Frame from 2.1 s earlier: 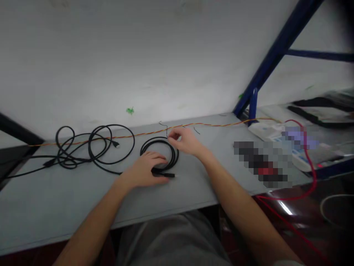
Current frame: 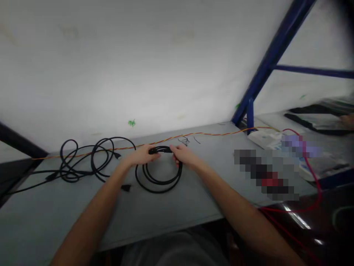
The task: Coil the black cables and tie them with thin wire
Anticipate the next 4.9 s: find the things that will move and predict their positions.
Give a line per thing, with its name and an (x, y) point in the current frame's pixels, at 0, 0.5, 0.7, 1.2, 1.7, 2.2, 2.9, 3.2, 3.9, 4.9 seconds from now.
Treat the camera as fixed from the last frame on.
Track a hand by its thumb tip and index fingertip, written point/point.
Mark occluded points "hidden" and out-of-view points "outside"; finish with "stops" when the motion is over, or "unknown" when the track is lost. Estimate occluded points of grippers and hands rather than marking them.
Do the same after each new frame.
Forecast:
left hand: (162, 155)/(158, 157) (154, 162)/(156, 154) (153, 160)/(157, 153) (152, 158)/(154, 153) (151, 155)/(148, 157) (152, 155)/(144, 162) (145, 161)/(147, 162) (139, 162)/(145, 159) (142, 179)/(142, 160) (146, 175)/(152, 159)
right hand: (168, 145)/(171, 154) (166, 154)/(170, 160) (167, 151)/(167, 155) (165, 148)/(165, 148) (169, 145)/(169, 145) (171, 149)/(171, 150) (165, 155)/(162, 151) (165, 156)/(163, 152) (164, 155)/(167, 158) (171, 155)/(170, 156)

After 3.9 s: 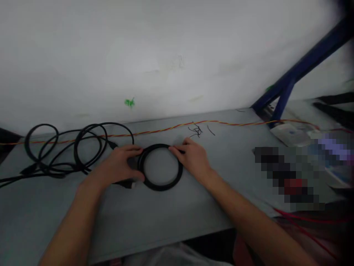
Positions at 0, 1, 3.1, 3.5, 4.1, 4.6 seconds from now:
coiled black cable: (160, 167) (169, 166) stops
left hand: (144, 177)/(142, 152) (148, 172)/(155, 153) (148, 167)/(150, 165) (148, 169)/(152, 160) (153, 182)/(153, 161) (154, 180)/(153, 156)
right hand: (171, 148)/(172, 150) (179, 148)/(177, 149) (263, 163)/(288, 150) (255, 147)/(268, 134) (178, 149)/(175, 145) (178, 147)/(177, 147)

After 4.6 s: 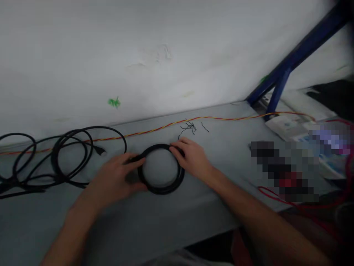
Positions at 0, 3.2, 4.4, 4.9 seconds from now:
left hand: (146, 186)/(145, 160) (144, 178)/(143, 159) (150, 179)/(147, 157) (149, 180)/(151, 161)
right hand: (171, 148)/(170, 148) (259, 156)/(273, 152) (176, 147)/(171, 144) (175, 147)/(171, 143)

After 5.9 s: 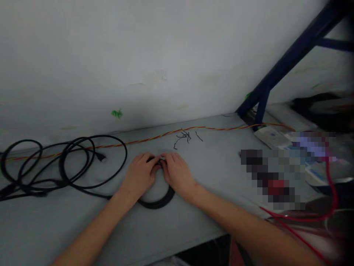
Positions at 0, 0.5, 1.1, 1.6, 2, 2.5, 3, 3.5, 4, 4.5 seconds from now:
coiled black cable: (155, 183) (162, 185) (163, 189) stops
thin black twist tie: hidden hidden hidden hidden hidden (188, 138) (190, 141) (163, 175) (160, 173) (165, 165)
left hand: (157, 165)/(161, 160) (156, 164)/(156, 162) (157, 167)/(157, 165) (155, 167)/(156, 166) (156, 167)/(157, 166) (156, 166)/(157, 166) (156, 166)/(157, 165) (155, 168)/(157, 167) stops
right hand: (163, 163)/(161, 162) (170, 166)/(160, 163) (165, 166)/(154, 160) (191, 140)/(185, 135) (188, 141)/(188, 135) (189, 140)/(188, 139) (189, 140)/(187, 140) (169, 177)/(160, 154) (164, 175)/(156, 152) (171, 163)/(166, 143)

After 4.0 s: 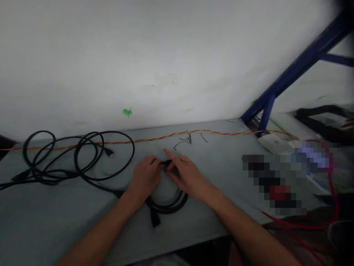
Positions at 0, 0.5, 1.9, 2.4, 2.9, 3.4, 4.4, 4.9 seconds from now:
thin black twist tie: (166, 169) (170, 162) (165, 164) stops
right hand: (170, 172)/(163, 149) (176, 161)/(173, 142) (171, 169)/(161, 156) (172, 165)/(165, 151) (167, 175)/(165, 161) (166, 169)/(164, 165) (168, 163)/(167, 166) (167, 163)/(166, 165)

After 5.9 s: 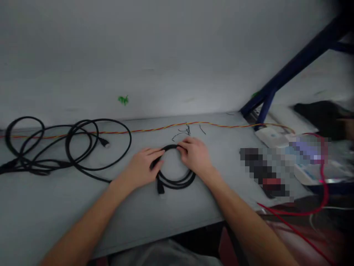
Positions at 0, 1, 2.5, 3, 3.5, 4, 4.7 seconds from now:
coiled black cable: (175, 167) (180, 163) (164, 166) (168, 167) (173, 161) (176, 156) (172, 160)
left hand: (162, 162)/(168, 152) (172, 183)/(177, 176) (154, 145)/(158, 144) (165, 197)/(170, 168) (163, 177)/(161, 165) (169, 175)/(166, 155) (154, 172)/(158, 162)
right hand: (179, 148)/(177, 148) (183, 144)/(180, 144) (174, 151)/(172, 149) (177, 150)/(175, 150) (184, 147)/(182, 148) (190, 146)/(190, 150) (192, 137)/(192, 139)

